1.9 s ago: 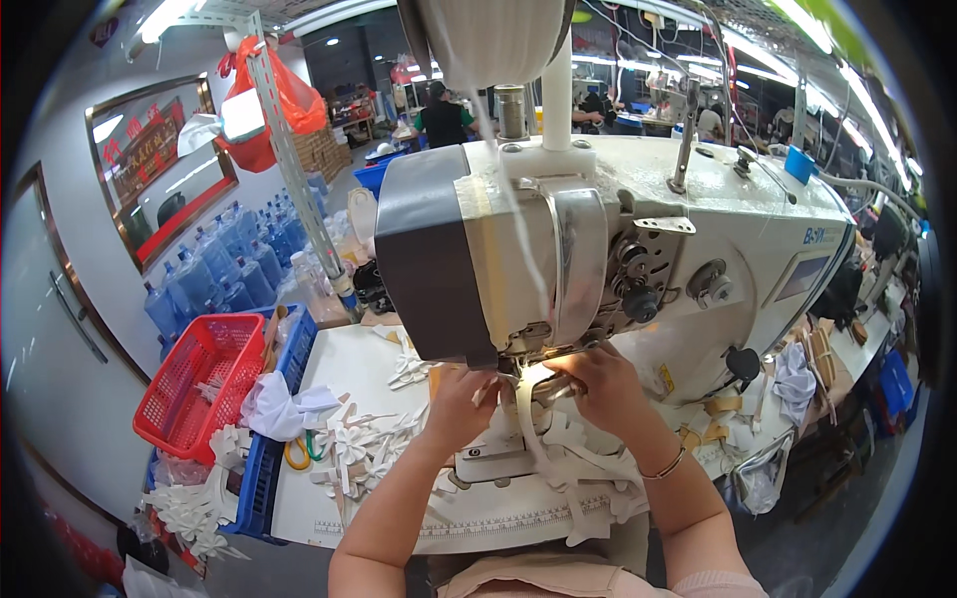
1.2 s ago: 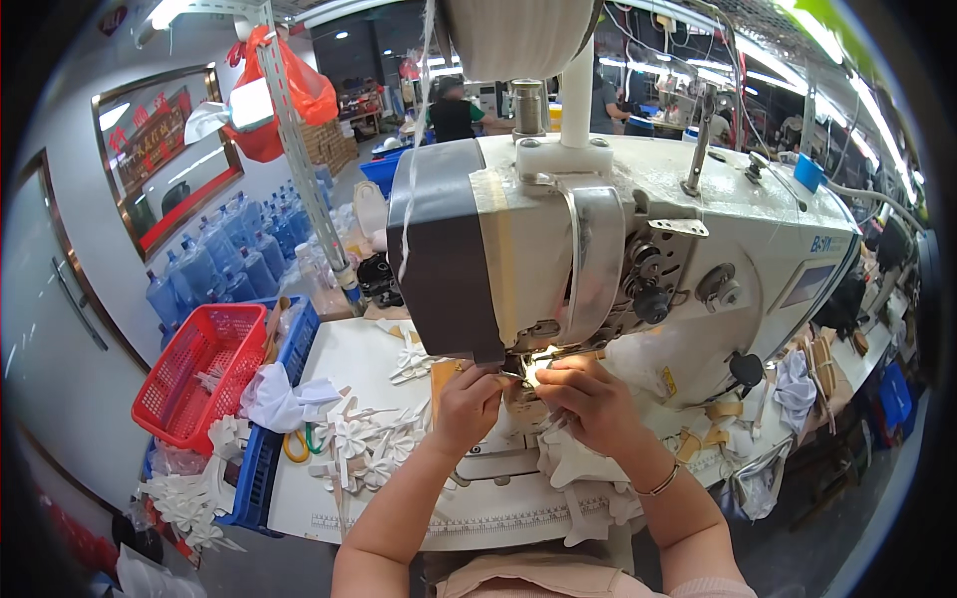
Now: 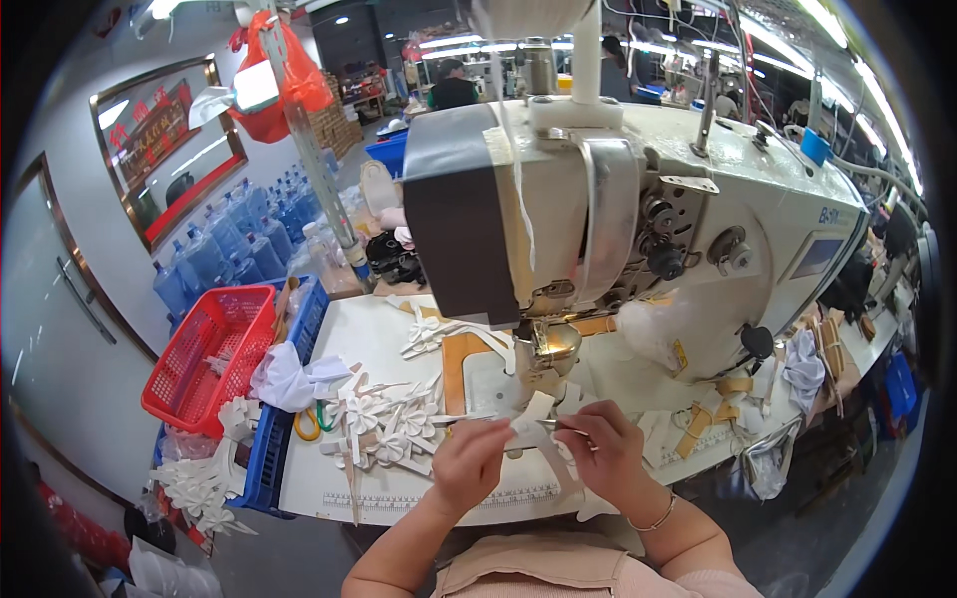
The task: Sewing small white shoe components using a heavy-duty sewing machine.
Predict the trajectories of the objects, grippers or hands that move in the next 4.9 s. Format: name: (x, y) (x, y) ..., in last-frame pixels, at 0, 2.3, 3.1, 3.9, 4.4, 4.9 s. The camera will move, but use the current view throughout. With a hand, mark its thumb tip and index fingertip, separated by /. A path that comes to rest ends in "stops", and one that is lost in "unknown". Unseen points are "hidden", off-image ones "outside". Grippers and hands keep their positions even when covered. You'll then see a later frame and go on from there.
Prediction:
small metal thread snips: (565, 428) (616, 429) (678, 366) (672, 327) (590, 425) (650, 419)
white sandal upper with flower: (535, 423) (479, 355) stops
white flower strap piece: hidden (354, 413) (269, 345) (504, 434) (526, 426) (494, 448)
white Y-shaped leather strap: hidden hidden (673, 334) (642, 344) (583, 453) (560, 476)
left hand: (504, 436)/(508, 430) (344, 416)/(347, 411) (266, 328)/(273, 316) (512, 437)/(508, 431) (543, 429)/(542, 423) (510, 446)/(508, 439)
right hand: (555, 437)/(566, 419) (621, 430)/(618, 422) (659, 349)/(661, 334) (649, 322)/(639, 330) (576, 430)/(570, 422) (662, 410)/(648, 407)

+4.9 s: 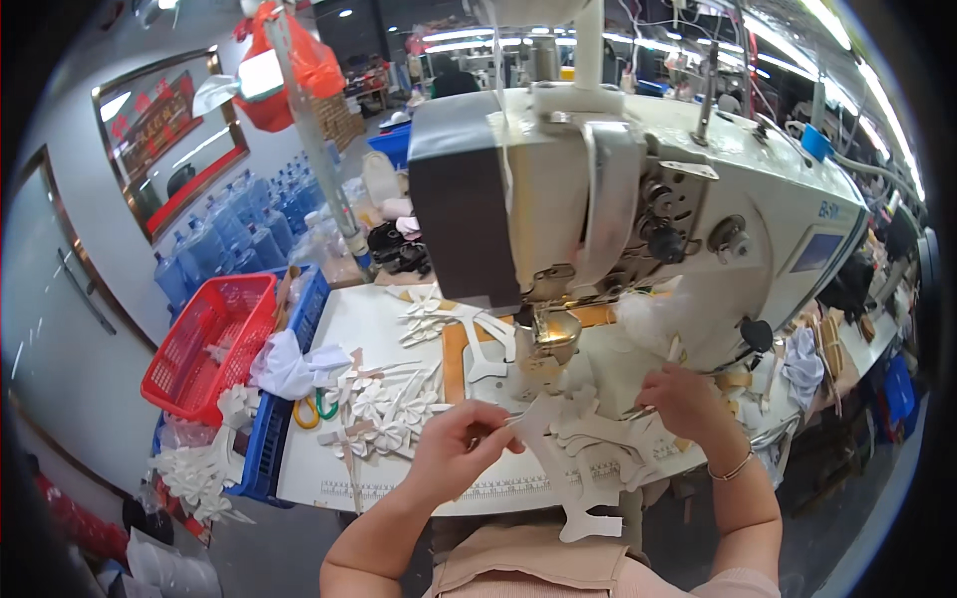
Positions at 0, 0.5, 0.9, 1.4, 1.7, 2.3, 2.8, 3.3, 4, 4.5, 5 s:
small metal thread snips: (646, 408) (576, 404) (562, 409) (550, 420) (566, 412) (553, 337) (564, 364) (553, 372) (567, 355) (575, 344) (572, 337)
white flower strap piece: (490, 435) (482, 441) (481, 450) (486, 452) (497, 442) (503, 367) (499, 366) (497, 371) (490, 366) (553, 389) (541, 395)
white Y-shaped leather strap: (556, 463) (555, 426) (556, 437) (549, 442) (547, 418) (550, 336) (549, 338) (544, 337) stops
left hand: (506, 433)/(504, 426) (509, 424)/(510, 416) (514, 433)/(509, 429) (513, 437)/(505, 434) (522, 427)/(515, 426) (524, 336)/(521, 336) (524, 337)/(519, 338) (521, 331)/(521, 322) (523, 329)/(523, 325) (536, 372)/(546, 355) (525, 363)/(533, 346)
right hand: (658, 399)/(644, 397) (548, 418)/(542, 427) (543, 425)/(533, 434) (533, 436)/(525, 440) (537, 429)/(531, 430) (553, 331)/(559, 322) (550, 364)/(555, 326) (557, 364)/(551, 326) (574, 362)/(561, 334) (577, 331)/(560, 313) (584, 327)/(569, 311)

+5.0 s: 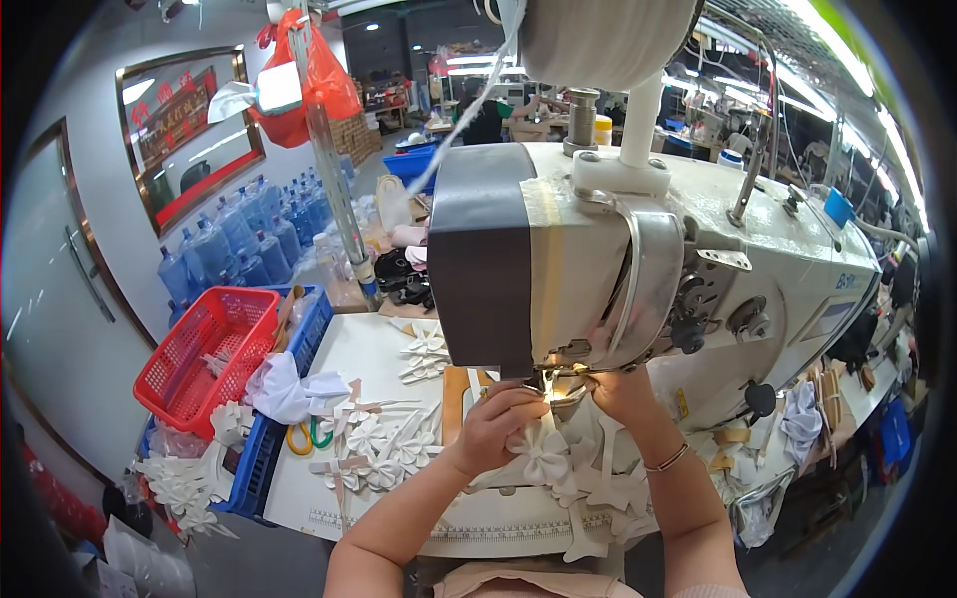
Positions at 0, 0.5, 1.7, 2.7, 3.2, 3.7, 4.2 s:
small metal thread snips: (577, 392) (568, 423) hidden hidden (621, 405) (546, 458) (555, 481)
white flower strap piece: (541, 450) (524, 409) (519, 403) (519, 400) (520, 402) (506, 468) (476, 493)
white Y-shaped leather strap: (547, 387) (547, 392) (546, 394) (555, 395) (567, 419) (543, 472) (499, 527)
left hand: (528, 417)/(539, 402) (518, 413)/(532, 398) (528, 406)/(525, 394) (512, 397)/(524, 394) (521, 399)/(529, 396) (503, 466)/(520, 461) (492, 470)/(497, 451)
right hand: (590, 382)/(577, 365) (589, 411)/(568, 386) (580, 429)/(561, 409) (585, 411)/(563, 393) (606, 413)/(614, 377) (550, 470)/(555, 453) (549, 488)/(554, 470)

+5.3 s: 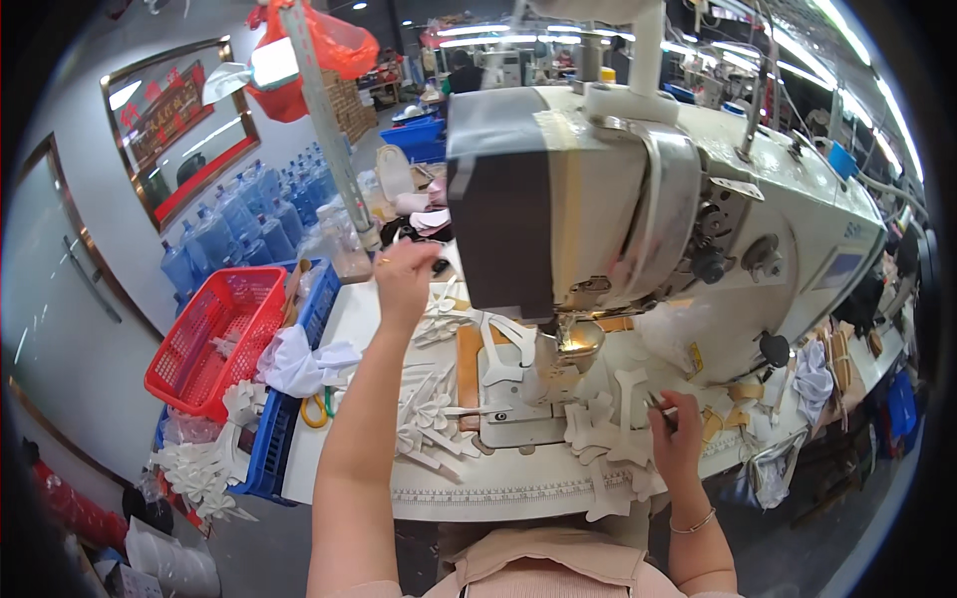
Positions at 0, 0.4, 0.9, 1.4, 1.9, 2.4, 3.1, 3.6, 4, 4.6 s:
small metal thread snips: (662, 411) (633, 399) (671, 364) (651, 394) (588, 424) (590, 422) (569, 438) (563, 427) (571, 401) (585, 348)
white flower strap piece: hidden hidden (400, 413) (377, 407) (495, 445) (499, 426) (503, 441) (504, 449) (501, 437) (514, 368)
white Y-shaped leather strap: hidden hidden hidden (638, 439) (585, 430) (580, 428) (562, 436) (560, 435) (570, 430) (567, 342)
left hand: (422, 267)/(428, 258) (428, 317)/(441, 302) (411, 411)/(403, 394) (371, 375)/(369, 365) (487, 413)/(476, 396) (513, 422)/(516, 416) (522, 435)/(523, 429) (527, 445)/(525, 441) (525, 423)/(521, 428) (538, 339)/(538, 334)
right hand: (648, 414)/(659, 395) (619, 409)/(636, 392) (654, 375)/(664, 336) (637, 400)/(633, 396) (562, 436)/(563, 439) (574, 434)/(572, 446) (556, 455)/(556, 463) (539, 444)/(538, 446) (559, 409)/(562, 412) (568, 369)/(571, 326)

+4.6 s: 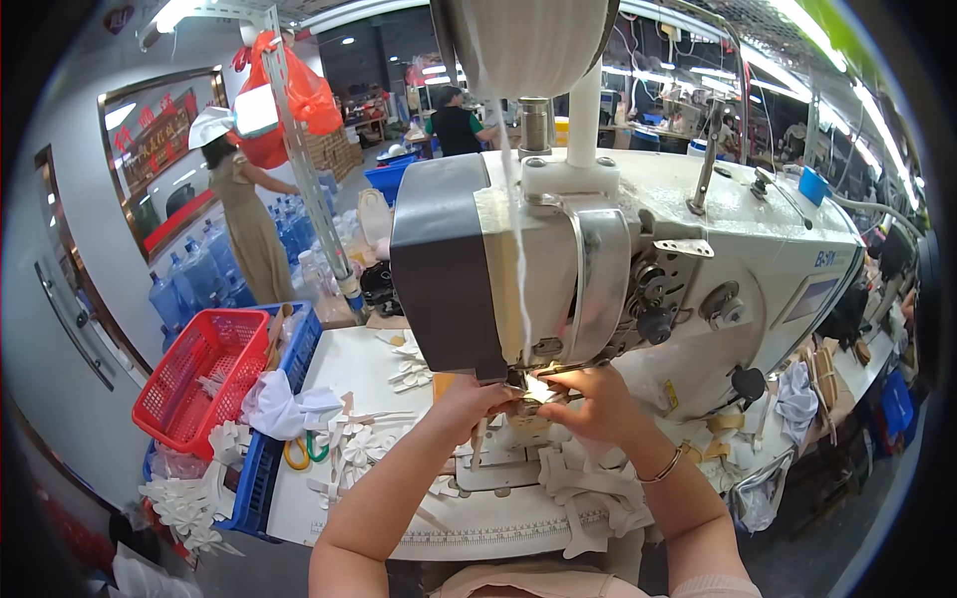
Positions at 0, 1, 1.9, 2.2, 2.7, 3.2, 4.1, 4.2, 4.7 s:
small metal thread snips: (559, 396) (550, 406) hidden hidden hidden hidden (554, 418) stops
white flower strap piece: (490, 416) (486, 416) (473, 395) (523, 443) (551, 467) (538, 455) (503, 402) stops
left hand: (513, 388)/(514, 382) (519, 382)/(516, 374) (517, 374)/(518, 357) (503, 408)/(512, 400) (523, 423)/(538, 409) (501, 400)/(510, 390) (500, 415)/(516, 401) (503, 414)/(518, 401) (504, 409)/(517, 399)
right hand: (542, 417)/(545, 375) (548, 417)/(546, 381) (563, 419)/(553, 384) (579, 376)/(565, 359) (573, 372)/(559, 362) (581, 372)/(572, 353) (569, 413)/(552, 385) (567, 400)/(549, 383) (565, 402)/(548, 380)

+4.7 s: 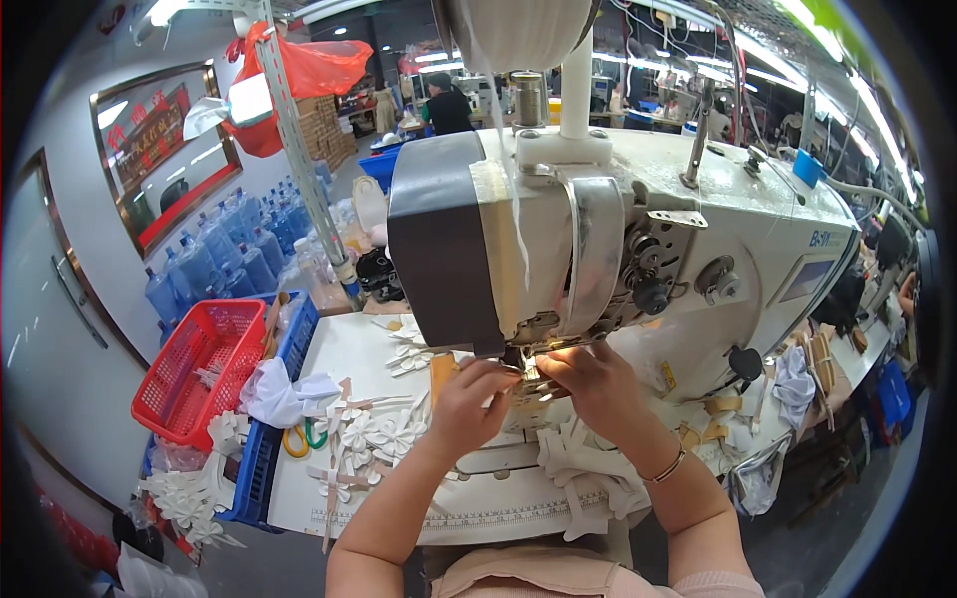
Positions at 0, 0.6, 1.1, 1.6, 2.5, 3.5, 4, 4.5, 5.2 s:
small metal thread snips: (553, 393) hidden hidden hidden hidden (548, 441) (532, 446) (501, 452) (621, 454)
white flower strap piece: (504, 386) (504, 405) (497, 417) (493, 416) (507, 381) (501, 448) (496, 462) (478, 490) (422, 328)
white Y-shaped leather strap: (531, 369) (531, 378) (530, 369) (530, 368) (531, 365) (538, 441) (538, 458) (492, 460) (474, 382)
left hand: (503, 390)/(515, 379) (509, 376)/(510, 367) (513, 374)/(512, 372) (510, 373)/(512, 368) (498, 377)/(505, 374) (492, 444)/(506, 438) (489, 454)/(499, 450) (487, 467)/(495, 457) (411, 297)/(415, 293)
right hand: (563, 382)/(546, 360) (561, 412)/(548, 387) (558, 400)/(545, 377) (554, 401)/(541, 381) (562, 393)/(544, 372) (549, 449)/(551, 432) (536, 454)/(542, 442) (515, 464)/(514, 448) (612, 454)/(614, 442)

